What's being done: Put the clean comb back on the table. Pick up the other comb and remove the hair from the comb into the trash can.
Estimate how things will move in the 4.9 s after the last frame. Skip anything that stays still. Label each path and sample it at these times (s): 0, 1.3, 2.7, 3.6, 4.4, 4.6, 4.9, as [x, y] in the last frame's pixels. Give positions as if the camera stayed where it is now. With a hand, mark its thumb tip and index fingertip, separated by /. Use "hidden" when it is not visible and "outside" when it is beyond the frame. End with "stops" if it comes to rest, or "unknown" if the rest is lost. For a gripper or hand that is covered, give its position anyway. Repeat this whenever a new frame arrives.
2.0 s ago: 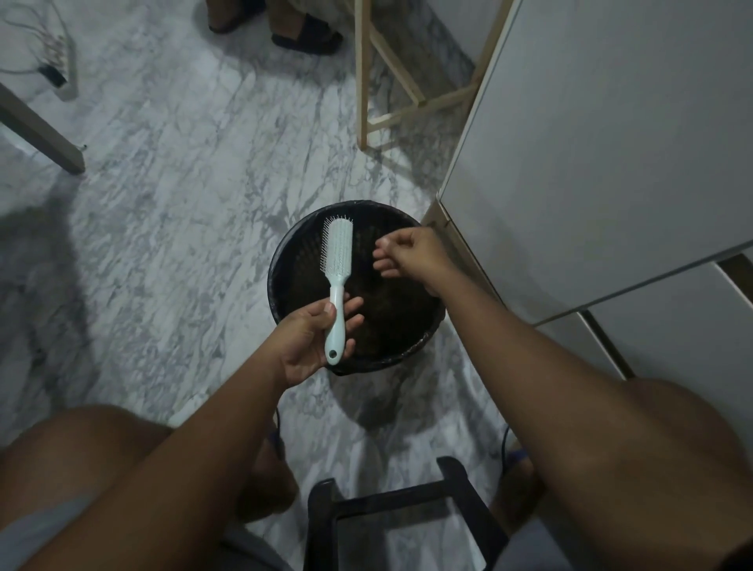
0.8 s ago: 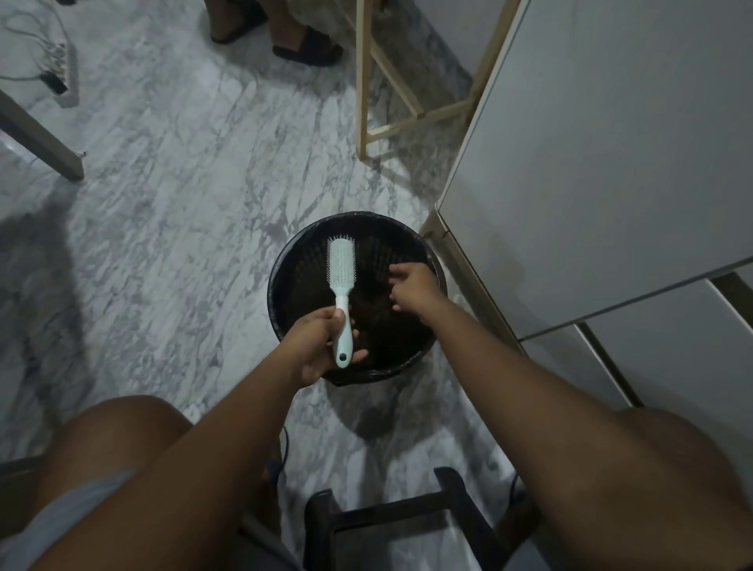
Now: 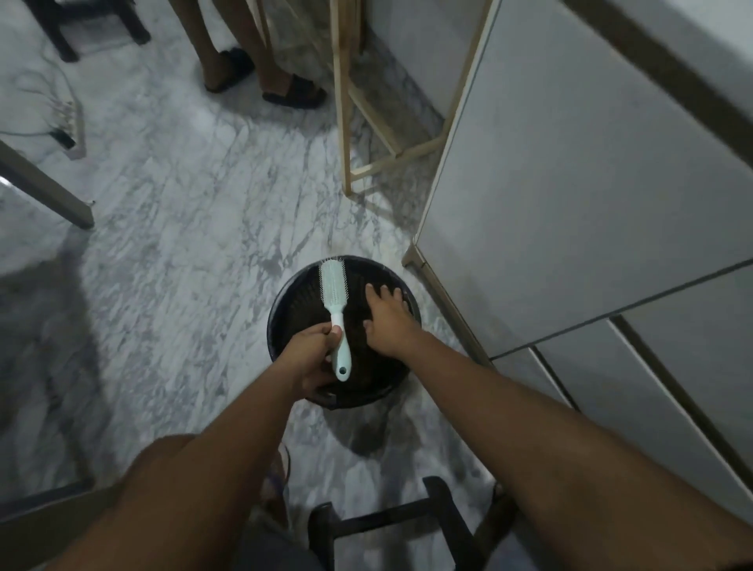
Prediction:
mint green hairbrush: [337, 313] outside outside hidden hidden hidden hidden
pink hairbrush: hidden outside outside outside [334, 319] [329, 338] [322, 329]
clump of brown hair: hidden outside outside outside [335, 277] [326, 295] [318, 296]
left hand: [340, 333]/[349, 332] outside outside outside [337, 333]/[348, 322] [333, 351]/[347, 340] [329, 340]/[340, 335]
right hand: [368, 321]/[373, 282] outside outside outside [343, 303]/[351, 289] [341, 315]/[346, 308] [350, 307]/[349, 311]

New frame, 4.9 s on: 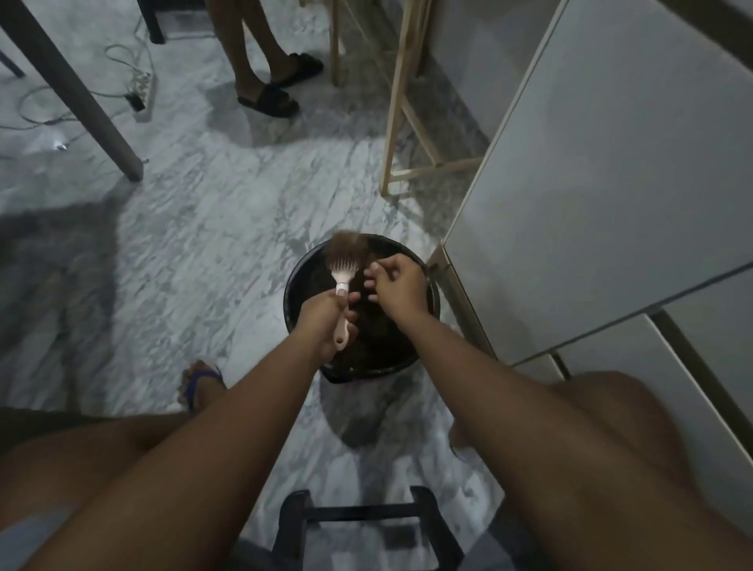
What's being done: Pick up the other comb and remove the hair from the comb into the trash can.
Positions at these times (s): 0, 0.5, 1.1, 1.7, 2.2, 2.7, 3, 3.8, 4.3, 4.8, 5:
pink hairbrush: [342, 286] [331, 298] [350, 293] [341, 300] [344, 293] [328, 299] [337, 293] [342, 302] [348, 301] [353, 305] [346, 304]
clump of brown hair: [346, 248] [327, 265] [355, 257] [353, 261] [346, 255] [403, 240] [383, 286] [370, 305] stops
left hand: [347, 297]/[359, 295] [336, 312]/[346, 308] [346, 304]/[359, 305] [341, 314]/[354, 315] [339, 302]/[353, 302] [327, 305]/[338, 304] [335, 303]/[346, 303] [340, 313]/[351, 314] [344, 315]/[353, 307] [348, 318]/[359, 315] [343, 316]/[353, 313]
right hand: [375, 267]/[373, 271] [421, 278]/[418, 280] [368, 267]/[366, 292] [418, 242]/[404, 260] [371, 262]/[384, 252] [445, 236]/[438, 234] [404, 293]/[416, 277] [415, 235]/[410, 239] [378, 262]/[399, 242] [384, 249]/[384, 249] [409, 234]/[409, 238]

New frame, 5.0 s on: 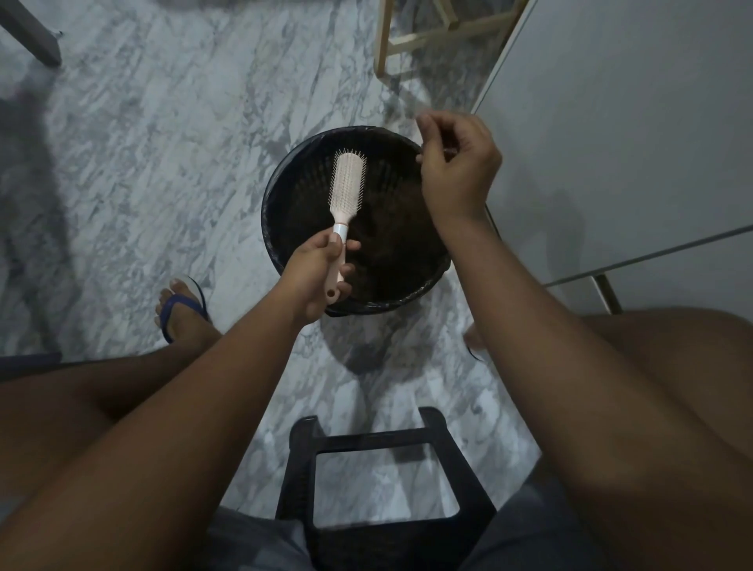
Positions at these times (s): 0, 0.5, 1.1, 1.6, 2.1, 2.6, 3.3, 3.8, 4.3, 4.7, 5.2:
pink hairbrush: [341, 224] [356, 217] [336, 215] [343, 213] [346, 212] [339, 212] [342, 228] [349, 216] [359, 220] [345, 218] [353, 221]
left hand: [338, 239]/[352, 235] [348, 236]/[365, 230] [334, 230]/[346, 227] [338, 229]/[353, 229] [340, 231]/[353, 222] [335, 229]/[349, 225] [339, 242]/[355, 244] [350, 237]/[365, 227] [356, 247]/[372, 232] [345, 243]/[364, 230] [345, 247]/[372, 238]
right hand: [428, 116]/[427, 122] [369, 210]/[396, 147] [471, 112]/[448, 130] [377, 191]/[409, 154] [393, 148]/[395, 197] [390, 163]/[398, 152] [395, 123]/[393, 140] [372, 170]/[369, 175] [349, 154]/[374, 146] [399, 145]/[388, 154] [378, 174]/[383, 153]

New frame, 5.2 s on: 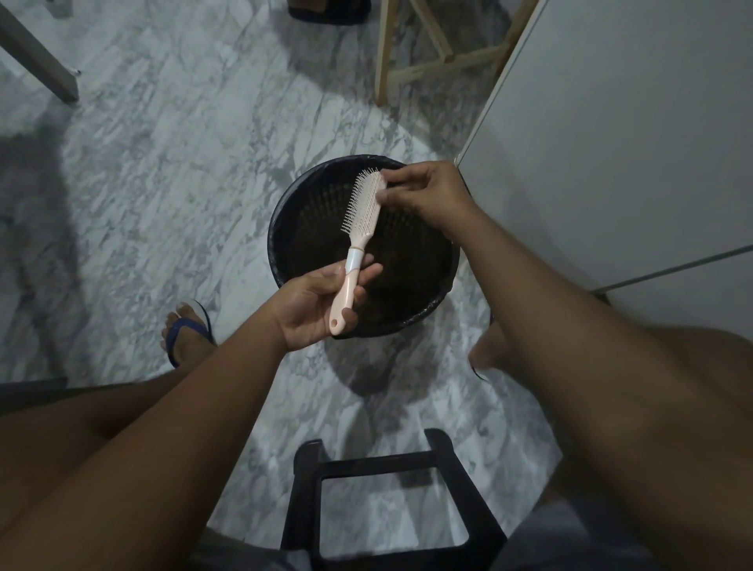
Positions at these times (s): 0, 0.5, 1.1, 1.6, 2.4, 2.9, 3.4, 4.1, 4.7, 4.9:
pink hairbrush: [356, 247] [359, 252] [356, 250] [353, 251] [354, 253] [368, 260] [354, 253] [353, 259] [362, 250] [349, 247]
left hand: [349, 272]/[375, 263] [358, 278]/[370, 261] [355, 277]/[367, 260] [353, 275]/[364, 258] [353, 281]/[366, 260] [365, 286]/[379, 268] [351, 277]/[370, 264] [348, 284]/[367, 273] [353, 276]/[371, 263] [344, 272]/[365, 261]
right hand: [381, 202]/[385, 182] [333, 218]/[376, 179] [392, 170]/[381, 193] [378, 201]/[382, 202] [378, 212]/[378, 220] [370, 173]/[371, 188] [359, 230]/[376, 186] [380, 193]/[391, 171] [396, 151]/[387, 174] [366, 233]/[371, 199]

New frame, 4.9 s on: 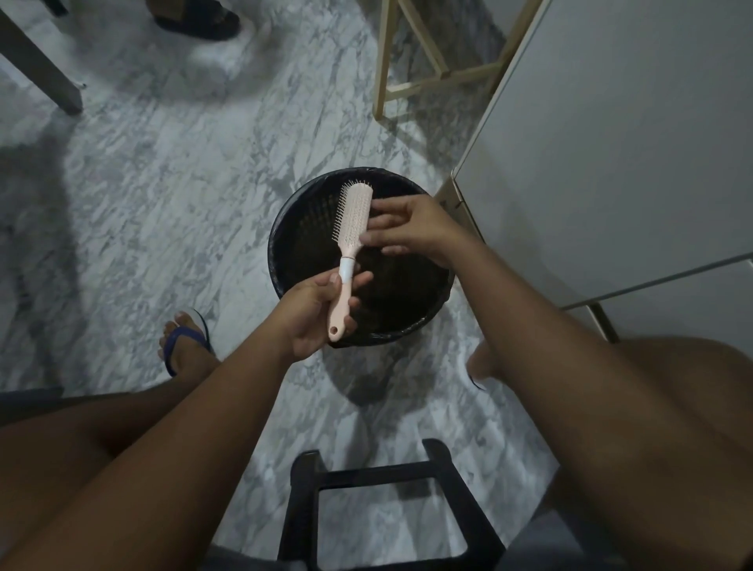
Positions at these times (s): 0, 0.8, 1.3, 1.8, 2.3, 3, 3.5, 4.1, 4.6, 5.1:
pink hairbrush: [348, 257] [342, 258] [361, 251] [347, 265] [348, 265] [340, 258] [359, 267] [343, 260] [343, 274] [348, 275]
left hand: [343, 281]/[364, 271] [339, 282]/[357, 272] [351, 272]/[369, 264] [347, 282]/[356, 275] [345, 285]/[361, 273] [339, 280]/[358, 271] [353, 288]/[373, 282] [341, 280]/[360, 273] [344, 291]/[355, 294] [348, 290]/[356, 291]
right hand: [365, 243]/[370, 210] [357, 201]/[373, 190] [398, 199]/[396, 204] [360, 239]/[366, 239] [352, 193]/[360, 188] [357, 221]/[363, 225] [375, 242]/[385, 187] [395, 222]/[395, 208] [373, 267]/[385, 233] [378, 268]/[391, 236]

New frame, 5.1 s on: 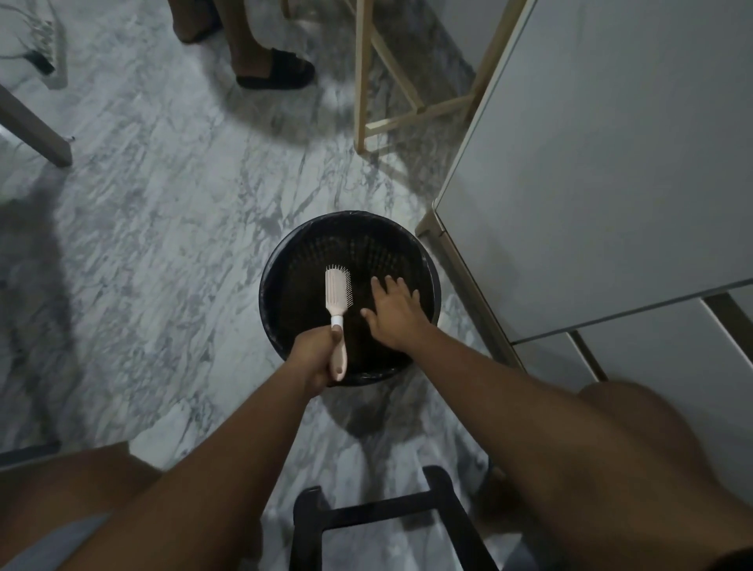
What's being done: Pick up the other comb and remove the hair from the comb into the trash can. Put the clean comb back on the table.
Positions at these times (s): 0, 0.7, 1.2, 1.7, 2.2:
pink hairbrush: [338, 318] outside hidden hidden hidden
left hand: [338, 333]/[346, 333] outside unknown
right hand: [365, 309]/[377, 276] outside unknown

